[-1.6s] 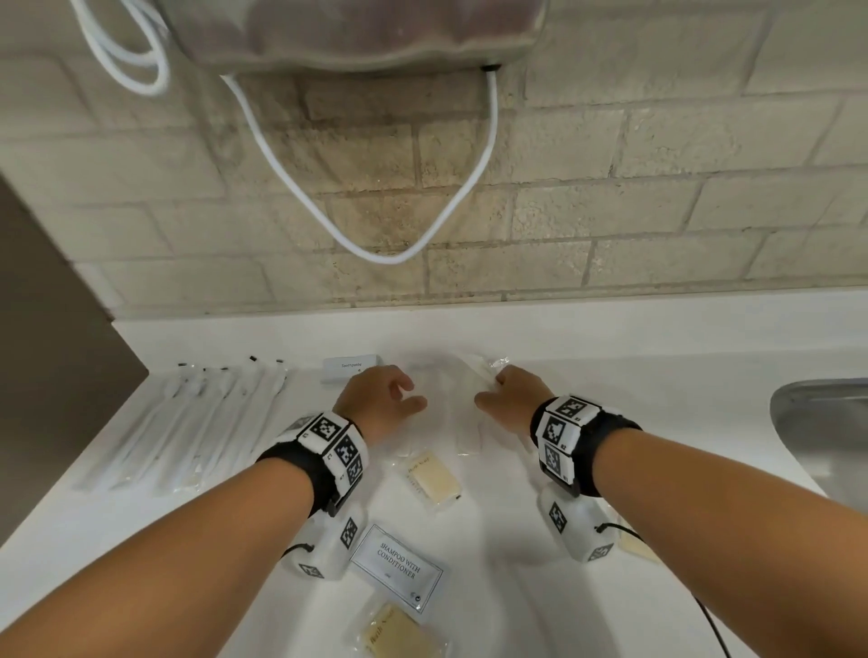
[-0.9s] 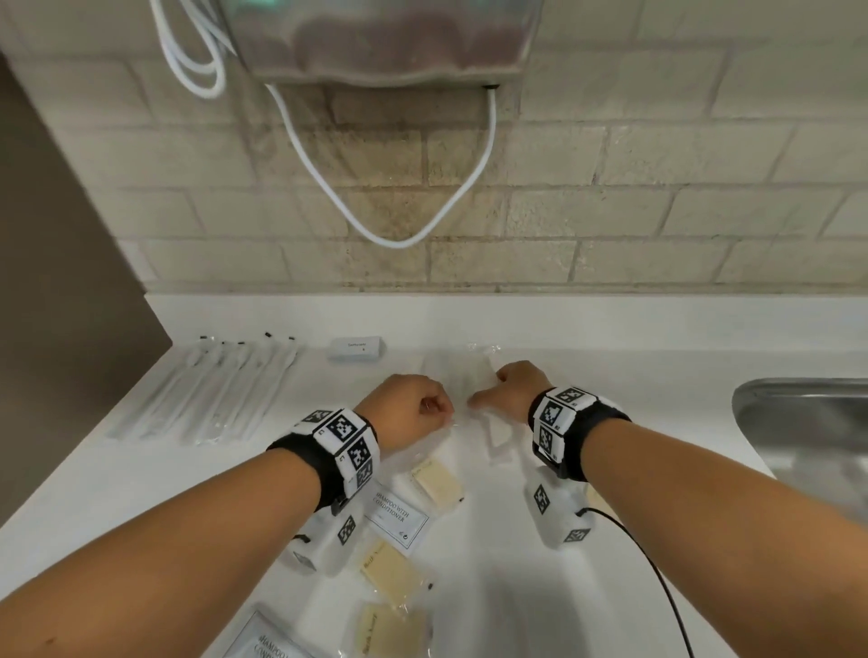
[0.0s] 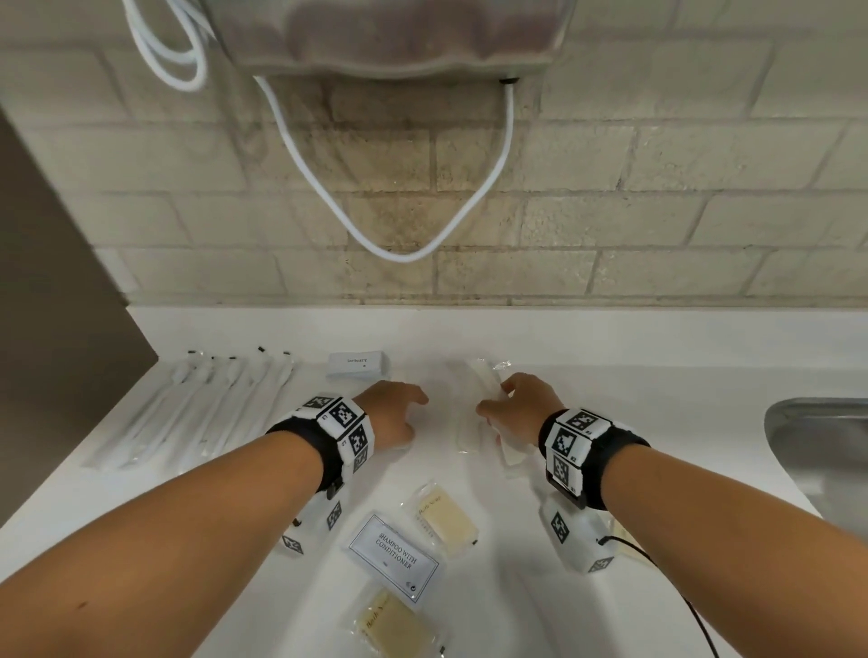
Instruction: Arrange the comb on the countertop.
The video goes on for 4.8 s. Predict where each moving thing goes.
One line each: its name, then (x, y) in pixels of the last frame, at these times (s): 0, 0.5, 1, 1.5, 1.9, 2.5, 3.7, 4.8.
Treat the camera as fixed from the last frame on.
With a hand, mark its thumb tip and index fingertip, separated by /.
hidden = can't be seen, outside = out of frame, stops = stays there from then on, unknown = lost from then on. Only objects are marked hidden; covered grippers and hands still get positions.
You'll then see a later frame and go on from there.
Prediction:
white comb in clear wrapper: (465, 410) (465, 410) (453, 397) (434, 388) (430, 386) (441, 380) (441, 380) (429, 403)
white comb in clear wrapper: (494, 404) (499, 400) (494, 401) (468, 408) (462, 406) (468, 399) (477, 386) (457, 388)
white comb in clear wrapper: hidden hidden hidden (505, 379) (501, 376) (513, 392) (508, 399) (491, 384)
white comb in clear wrapper: hidden hidden hidden hidden hidden (526, 413) (532, 400) (516, 389)
left hand: (409, 429)/(426, 395) (433, 418)/(443, 387) (463, 440)/(461, 402) (449, 441)/(446, 400) (442, 444)/(440, 404) (477, 439)/(480, 404) (512, 445)/(525, 412) (419, 429)/(417, 398)
right hand: (481, 405)/(493, 405) (489, 406)/(504, 399) (500, 395)/(498, 413) (481, 401)/(484, 401) (471, 400)/(480, 407) (517, 394)/(515, 382) (535, 427)/(528, 398) (429, 431)/(431, 392)

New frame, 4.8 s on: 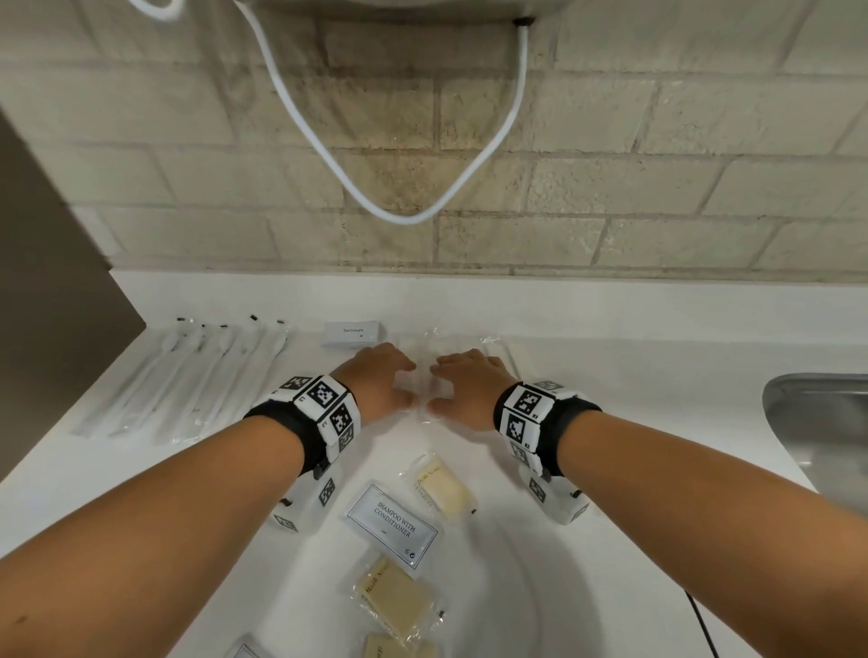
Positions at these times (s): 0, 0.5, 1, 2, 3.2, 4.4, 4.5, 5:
white comb in clear wrapper: (427, 374) (426, 373) (427, 372) (436, 353) (436, 353) (431, 374) (429, 373) (418, 371)
white comb in clear wrapper: (510, 362) (510, 362) (510, 362) (510, 362) (518, 380) (515, 365) stops
left hand: (418, 400)/(415, 369) (411, 402)/(407, 368) (411, 399)/(412, 363) (466, 407)/(467, 371) (501, 414)/(495, 375) (415, 402)/(413, 366) (412, 406)/(408, 371) (407, 404)/(401, 371)
right hand: (428, 402)/(430, 363) (430, 410)/(429, 379) (429, 396)/(431, 364) (487, 402)/(473, 375) (529, 408)/(523, 371) (444, 407)/(440, 372) (431, 408)/(426, 379) (424, 409)/(419, 390)

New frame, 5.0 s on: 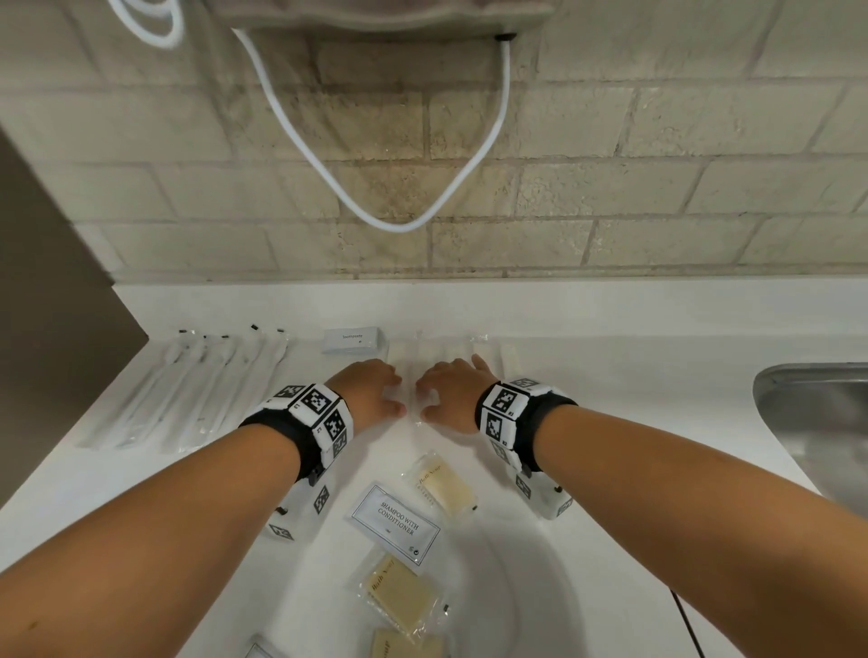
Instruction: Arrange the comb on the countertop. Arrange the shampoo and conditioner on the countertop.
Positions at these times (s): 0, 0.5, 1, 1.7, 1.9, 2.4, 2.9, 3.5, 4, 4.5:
white shampoo and conditioner sachet: (393, 524) (393, 524) (393, 524) (368, 556) (348, 556) (317, 638) outside outside outside outside
white shampoo and conditioner sachet: hidden hidden outside outside outside outside (271, 639) hidden hidden hidden
white shampoo and conditioner sachet: (263, 649) (263, 649) (263, 649) (263, 649) (263, 649) (263, 649) (263, 649) (263, 649) (289, 652) (184, 655)
wrapped cream soap bar: (446, 487) (446, 487) (446, 487) (456, 525) (469, 532) stops
left hand: (406, 405)/(399, 374) (406, 403)/(399, 367) (398, 443)/(389, 404) (363, 573)/(343, 563) (342, 576)/(326, 558) outside/(307, 628) outside/(222, 646) outside/(12, 625) outside outside
right hand: (423, 410)/(418, 392) (426, 403)/(417, 375) (429, 464)/(422, 432) (482, 552)/(456, 525) outside/(481, 648) outside outside/(272, 636) outside outside/(313, 653) outside

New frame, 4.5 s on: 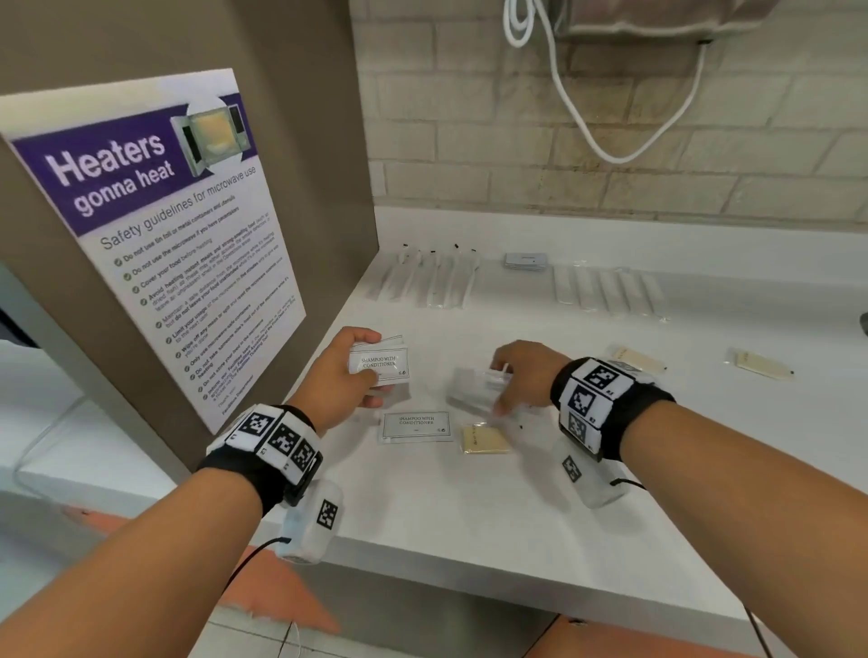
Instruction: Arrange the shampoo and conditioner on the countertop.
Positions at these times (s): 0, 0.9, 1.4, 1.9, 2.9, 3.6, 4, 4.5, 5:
white shampoo and conditioner sachet: (380, 362) (376, 370) (565, 368) (729, 449) (720, 451) (697, 380) (707, 304) (755, 258) (713, 273)
white shampoo and conditioner sachet: (479, 392) (419, 412) hidden hidden hidden hidden hidden hidden hidden
white shampoo and conditioner sachet: (475, 388) (419, 412) hidden hidden hidden hidden hidden hidden hidden
left hand: (371, 374)/(381, 342) (405, 368)/(384, 351) (565, 382)/(570, 354) (707, 450)/(710, 426) (700, 458)/(702, 437) (678, 381)/(665, 352) (693, 307)/(681, 293) (754, 260)/(724, 263) (701, 271)/(686, 269)
right hand: (497, 413)/(495, 377) (439, 446)/(434, 400) (559, 409)/(579, 338) (754, 475)/(741, 443) (757, 472)/(732, 446) (716, 398)/(710, 371) (724, 313)/(733, 294) (766, 259)/(777, 257) (725, 273)/(732, 280)

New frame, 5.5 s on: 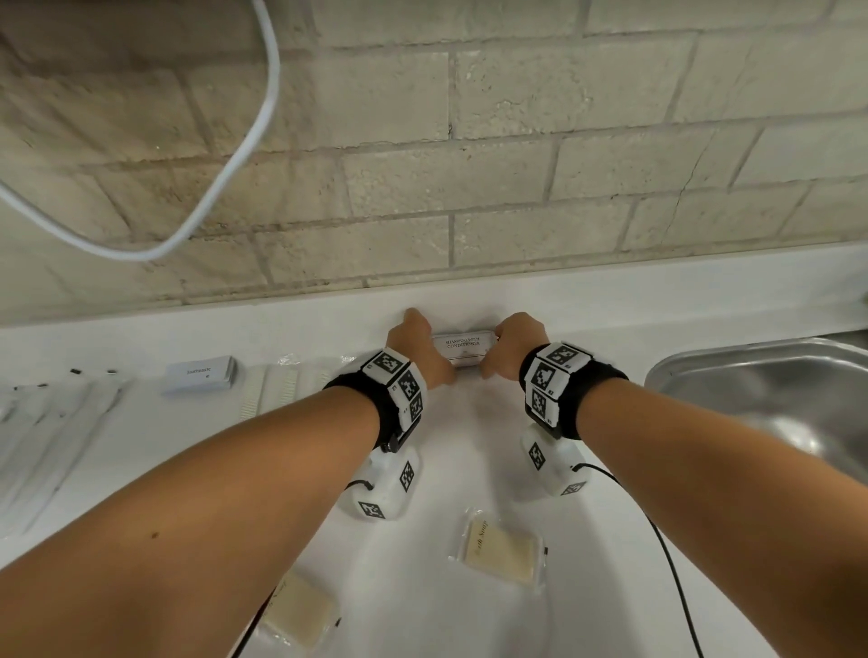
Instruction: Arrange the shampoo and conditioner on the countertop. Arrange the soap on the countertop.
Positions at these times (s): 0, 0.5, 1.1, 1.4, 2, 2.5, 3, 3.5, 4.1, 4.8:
wrapped cream soap bar: (300, 610) (300, 610) (305, 613) (302, 656) outside outside outside outside outside outside
wrapped cream soap bar: (502, 549) (502, 549) (481, 543) (448, 632) outside outside outside outside outside outside
left hand: (460, 373)/(428, 334) (450, 373)/(422, 332) (294, 591)/(258, 539) (287, 645)/(261, 595) outside outside outside outside outside outside
right hand: (483, 370)/(494, 353) (485, 373)/(502, 347) (489, 582)/(490, 527) outside/(465, 600) outside outside outside outside outside outside

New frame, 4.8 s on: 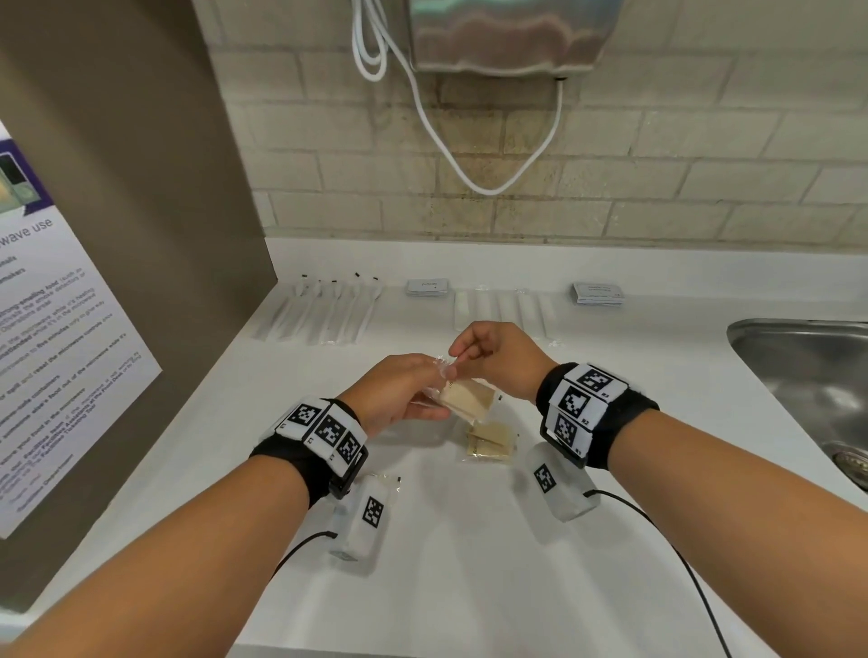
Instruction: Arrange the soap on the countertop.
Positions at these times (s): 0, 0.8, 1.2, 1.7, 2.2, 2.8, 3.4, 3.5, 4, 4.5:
wrapped cream soap bar: (465, 397) (424, 405) (422, 410) (417, 417) (419, 397) (423, 405) (342, 414) (331, 412) (318, 405) (353, 400)
wrapped cream soap bar: (492, 434) (484, 439) (500, 452) (489, 453) (459, 414) (438, 417) hidden hidden hidden hidden
wrapped cream soap bar: (490, 449) (484, 452) (499, 456) (489, 457) (461, 418) (438, 417) hidden hidden hidden hidden
wrapped cream soap bar: (381, 484) (381, 484) (381, 484) (381, 484) (381, 484) (381, 484) (381, 484) (346, 491) (358, 450) (401, 450)
left hand: (448, 379)/(457, 380) (407, 401)/(417, 381) (404, 407)/(415, 386) (397, 412)/(409, 395) (409, 401)/(417, 381) (426, 399)/(421, 384) (324, 405)/(330, 391) (312, 406)/(317, 392) (297, 402)/(303, 386) (336, 389)/(340, 378)
right hand: (443, 374)/(452, 355) (474, 430)/(479, 408) (484, 452)/(485, 426) (472, 453)/(473, 428) (444, 408)/(441, 397) (419, 412)/(427, 383) (380, 446)/(384, 429) (359, 486)/(370, 457) (359, 459)/(362, 450) (388, 421)/(385, 417)

